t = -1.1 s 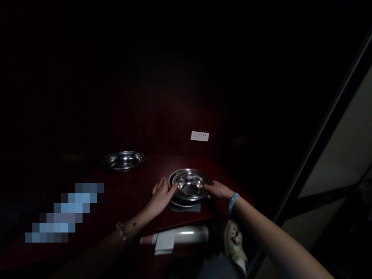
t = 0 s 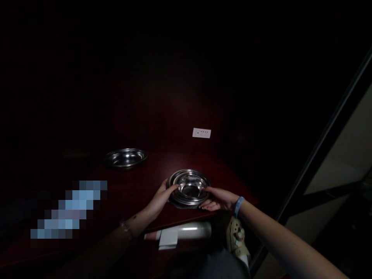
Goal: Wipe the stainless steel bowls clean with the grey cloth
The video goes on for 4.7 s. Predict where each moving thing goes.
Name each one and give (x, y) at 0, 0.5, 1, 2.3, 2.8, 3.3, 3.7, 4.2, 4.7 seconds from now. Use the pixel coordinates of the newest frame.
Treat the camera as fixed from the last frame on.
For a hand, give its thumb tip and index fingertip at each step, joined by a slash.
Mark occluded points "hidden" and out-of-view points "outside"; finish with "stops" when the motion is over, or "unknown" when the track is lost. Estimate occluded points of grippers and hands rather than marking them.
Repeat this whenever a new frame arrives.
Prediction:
small stainless steel bowl: (191, 187) (196, 173) (214, 160) (211, 156) stops
wide stainless steel bowl: (189, 191) (196, 177) (215, 163) (211, 159) stops
wide stainless steel bowl: (126, 157) (126, 157) (126, 157) (126, 157) (128, 157) (131, 158) (133, 159) (134, 159) (141, 153)
left hand: (178, 183)/(176, 178) (181, 164)/(186, 163) (195, 194)/(197, 184) (190, 185)/(191, 176) (137, 167)/(139, 163) unknown

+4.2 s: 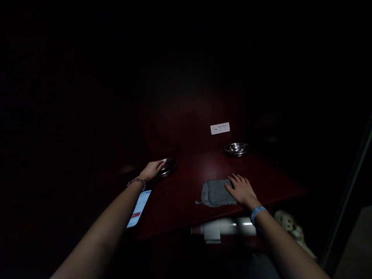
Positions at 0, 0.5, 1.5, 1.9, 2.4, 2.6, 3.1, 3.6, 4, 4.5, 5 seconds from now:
wide stainless steel bowl: (164, 167) (168, 160) (201, 185) (200, 187) (200, 183) (205, 181) (206, 176) (208, 179) stops
grey cloth: (219, 192) (219, 192) (244, 207) (233, 156) (206, 191) (208, 191) (209, 187) (210, 197) (221, 190) (229, 179) (219, 193)
left hand: (165, 165)/(165, 168) (168, 157)/(169, 159) (206, 197)/(208, 200) (203, 201)/(206, 201) (198, 191)/(195, 180) (195, 181)/(192, 177) (200, 182)/(202, 179) (195, 181)/(201, 181) (200, 182)/(205, 183) (201, 183)/(204, 182) (200, 182)/(202, 180)
right hand: (226, 185)/(228, 177) (226, 184)/(229, 176) (258, 214)/(239, 195) (236, 168)/(232, 152) (206, 200)/(202, 192) (214, 200)/(203, 193) (213, 200)/(202, 187) (211, 211)/(202, 195) (226, 205)/(216, 192) (229, 192)/(219, 176) (215, 210)/(209, 193)

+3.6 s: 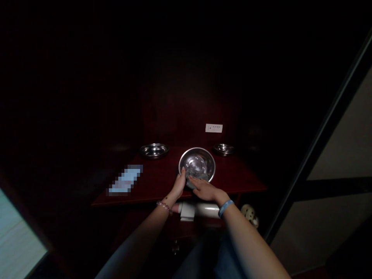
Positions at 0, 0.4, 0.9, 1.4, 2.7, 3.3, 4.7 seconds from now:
grey cloth: (194, 181) (204, 178) (212, 171) (202, 180) (197, 182) (198, 182) (203, 179)
left hand: (184, 167)/(189, 168) (188, 168)/(191, 170) (188, 169)/(191, 169) (188, 168)/(189, 168) (191, 172)/(191, 168) stops
right hand: (193, 191)/(188, 179) (206, 189)/(200, 179) (210, 181)/(205, 167) (196, 192)/(193, 179) (194, 191)/(188, 178) (201, 190)/(190, 179) (198, 190)/(196, 180)

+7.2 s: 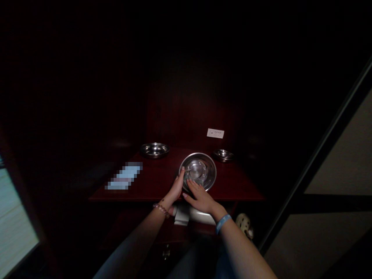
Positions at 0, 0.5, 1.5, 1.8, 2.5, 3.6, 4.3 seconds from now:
grey cloth: (192, 184) (197, 184) (202, 185) (190, 183) (202, 182) hidden (199, 182)
left hand: (183, 167)/(188, 169) (185, 170)/(187, 170) (185, 170)/(187, 171) (185, 169)/(187, 170) (187, 171)/(184, 168) (194, 177)/(188, 170) (194, 177)/(192, 168)
right hand: (183, 196)/(186, 181) (188, 196)/(189, 184) (188, 195)/(194, 185) (183, 203)/(184, 181) (195, 204)/(194, 182) unknown

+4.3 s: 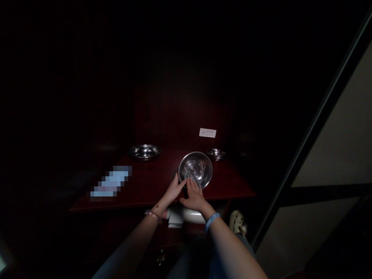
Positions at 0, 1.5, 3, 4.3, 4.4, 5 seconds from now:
right hand: (180, 202)/(188, 179) (183, 204)/(186, 180) (187, 203)/(188, 182) (192, 199)/(194, 182) stops

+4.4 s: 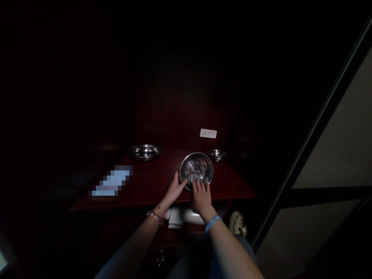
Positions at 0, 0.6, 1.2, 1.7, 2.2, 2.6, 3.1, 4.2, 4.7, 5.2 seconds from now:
grey cloth: (199, 181) (197, 181) (196, 181) (196, 182) (195, 183) (195, 183) (194, 184) (205, 178) (203, 179) (191, 179)

